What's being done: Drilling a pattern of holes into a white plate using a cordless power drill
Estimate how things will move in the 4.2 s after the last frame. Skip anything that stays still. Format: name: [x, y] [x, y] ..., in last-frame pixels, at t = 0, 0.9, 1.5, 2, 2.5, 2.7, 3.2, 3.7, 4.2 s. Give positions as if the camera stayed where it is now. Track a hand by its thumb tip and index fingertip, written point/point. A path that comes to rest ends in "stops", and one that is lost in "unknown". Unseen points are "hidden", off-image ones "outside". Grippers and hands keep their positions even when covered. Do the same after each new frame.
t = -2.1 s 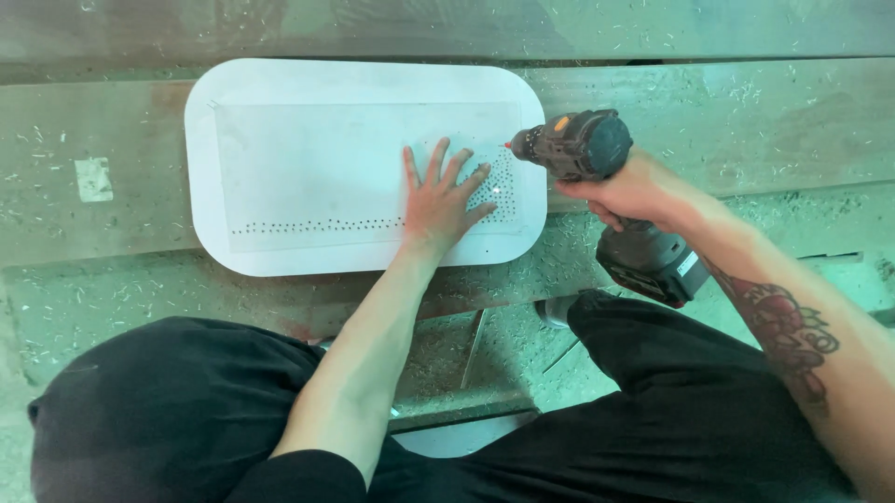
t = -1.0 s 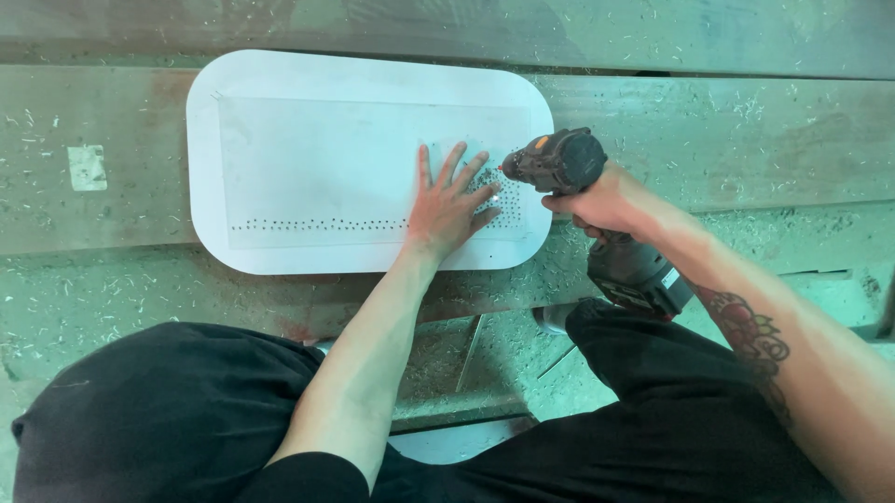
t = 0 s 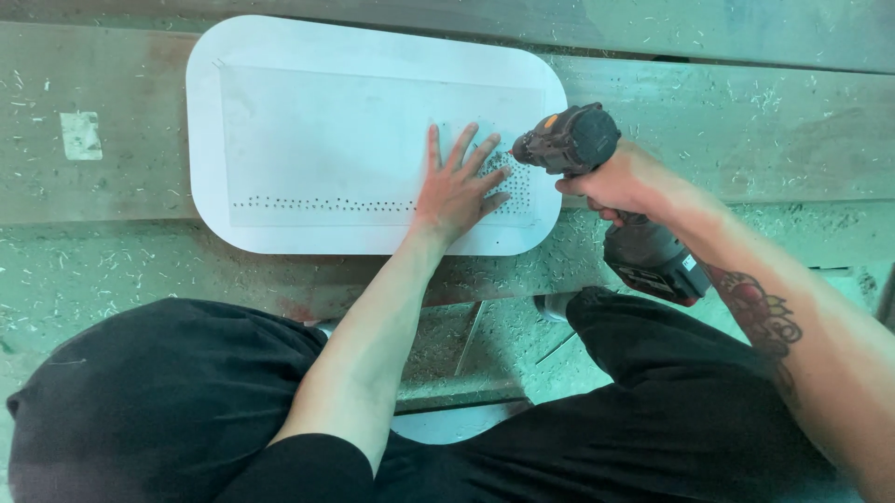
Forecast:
black cordless power drill: [593, 159] [594, 164] [590, 167] [587, 166] [584, 167] [620, 160] [618, 158] [598, 160] [599, 165]
left hand: [511, 196]/[508, 171] [511, 196]/[509, 172] [510, 197]/[508, 172] [511, 197]/[508, 172] [509, 198]/[507, 174] [510, 197]/[508, 173] [503, 180]/[486, 128] [509, 191]/[516, 166] [508, 189]/[514, 167]

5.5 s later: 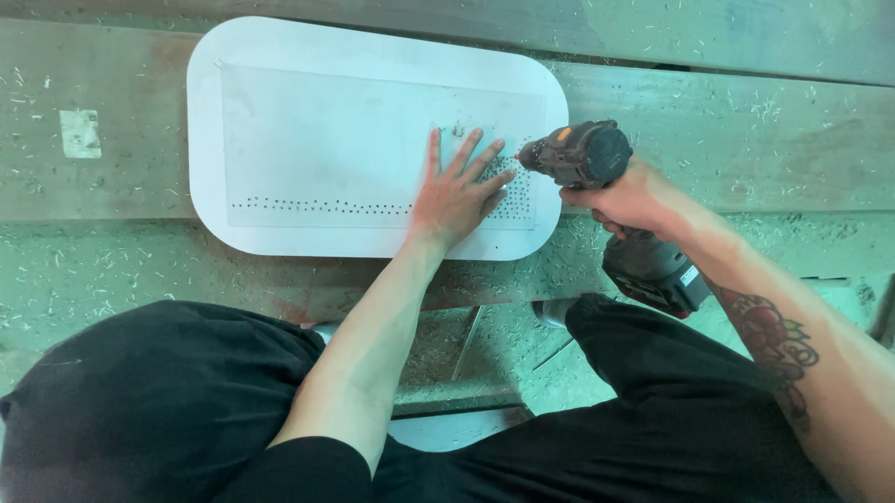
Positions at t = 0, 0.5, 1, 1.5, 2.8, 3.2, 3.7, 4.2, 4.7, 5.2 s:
black cordless power drill: [600, 175] [599, 175] [592, 174] [591, 172] [594, 176] [594, 179] [595, 179] [644, 183] [608, 175] [587, 169]
left hand: [507, 194]/[513, 173] [507, 194]/[513, 174] [507, 194]/[512, 173] [506, 194]/[513, 174] [507, 194]/[514, 173] [506, 194]/[513, 174] [506, 196]/[512, 174] [504, 197]/[512, 173] [497, 159]/[472, 112] [505, 174]/[497, 134]
right hand: [569, 193]/[587, 202] [568, 191]/[585, 200] [552, 184]/[577, 205] [557, 186]/[582, 199] [559, 191]/[586, 211] [554, 186]/[581, 208] [564, 187]/[587, 204] [597, 196]/[612, 208] [561, 180]/[585, 200] [555, 180]/[575, 194]

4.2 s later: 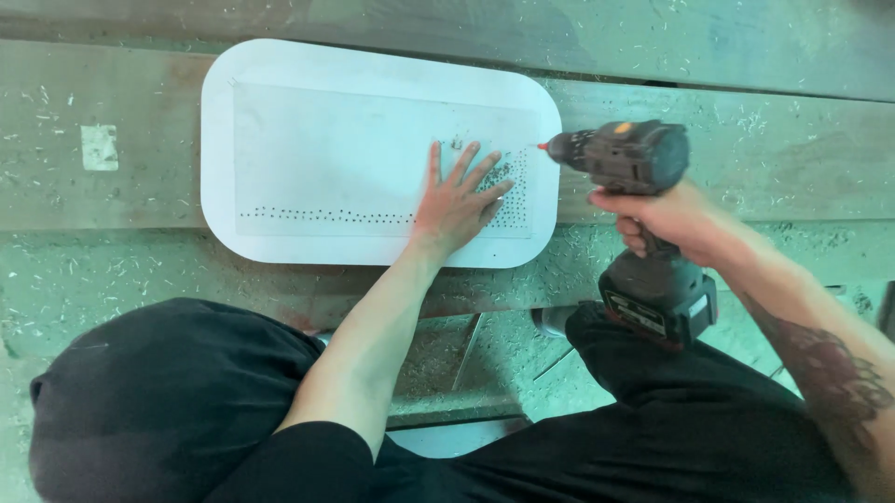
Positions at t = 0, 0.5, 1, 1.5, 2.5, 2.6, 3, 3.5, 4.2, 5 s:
black cordless power drill: [640, 187] [605, 180] [585, 174] [583, 178] [571, 176] [569, 170] [569, 169] [569, 170] [568, 174] [568, 177]
left hand: [503, 203]/[512, 179] [496, 165]/[472, 120] [504, 180]/[496, 141] stops
right hand: [595, 200]/[609, 212] [560, 185]/[583, 205] [553, 185]/[573, 198] [550, 192]/[572, 204] [539, 181]/[563, 203] [533, 178]/[554, 195] stops

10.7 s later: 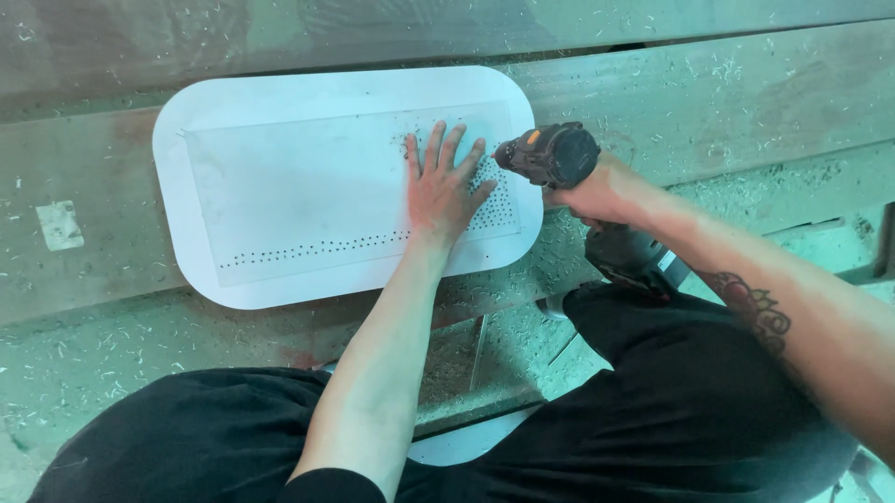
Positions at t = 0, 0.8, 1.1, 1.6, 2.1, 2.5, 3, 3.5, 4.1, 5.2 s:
black cordless power drill: [571, 176] [565, 177] [574, 177] [595, 177] [595, 167] [577, 172] [576, 175] [572, 173] stops
left hand: [495, 182]/[484, 144] [495, 181]/[481, 144] [495, 182]/[481, 146] [497, 184]/[477, 143] [480, 167]/[449, 134] [497, 180]/[480, 137] stops
right hand: [540, 181]/[562, 196] [536, 178]/[554, 188] [540, 180]/[556, 188] [566, 195]/[581, 206] [554, 185]/[570, 196] [551, 189]/[565, 199] [550, 190]/[568, 200] [542, 185]/[563, 200] stops

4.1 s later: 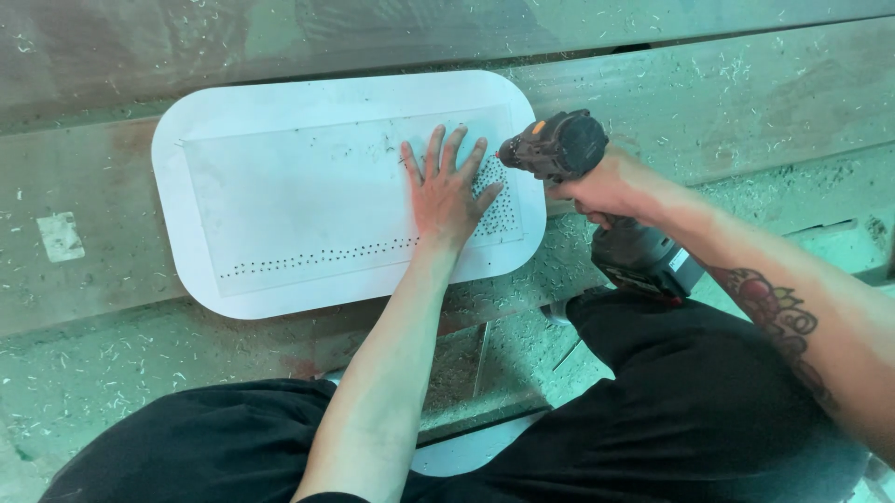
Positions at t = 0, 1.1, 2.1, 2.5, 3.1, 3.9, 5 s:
black cordless power drill: [576, 168] [577, 172] [574, 173] [574, 176] [632, 166] [598, 167] [612, 165]
left hand: [503, 187]/[486, 142] [502, 184]/[485, 142] [502, 184]/[485, 142] [503, 183]/[486, 142] [503, 203]/[493, 186] [490, 181]/[473, 146] [491, 175]/[474, 143]
right hand: [551, 187]/[572, 200] [547, 189]/[568, 204] [545, 182]/[565, 198] [541, 179]/[559, 188] [584, 183]/[599, 191] [562, 185]/[576, 195] [571, 182]/[589, 191]

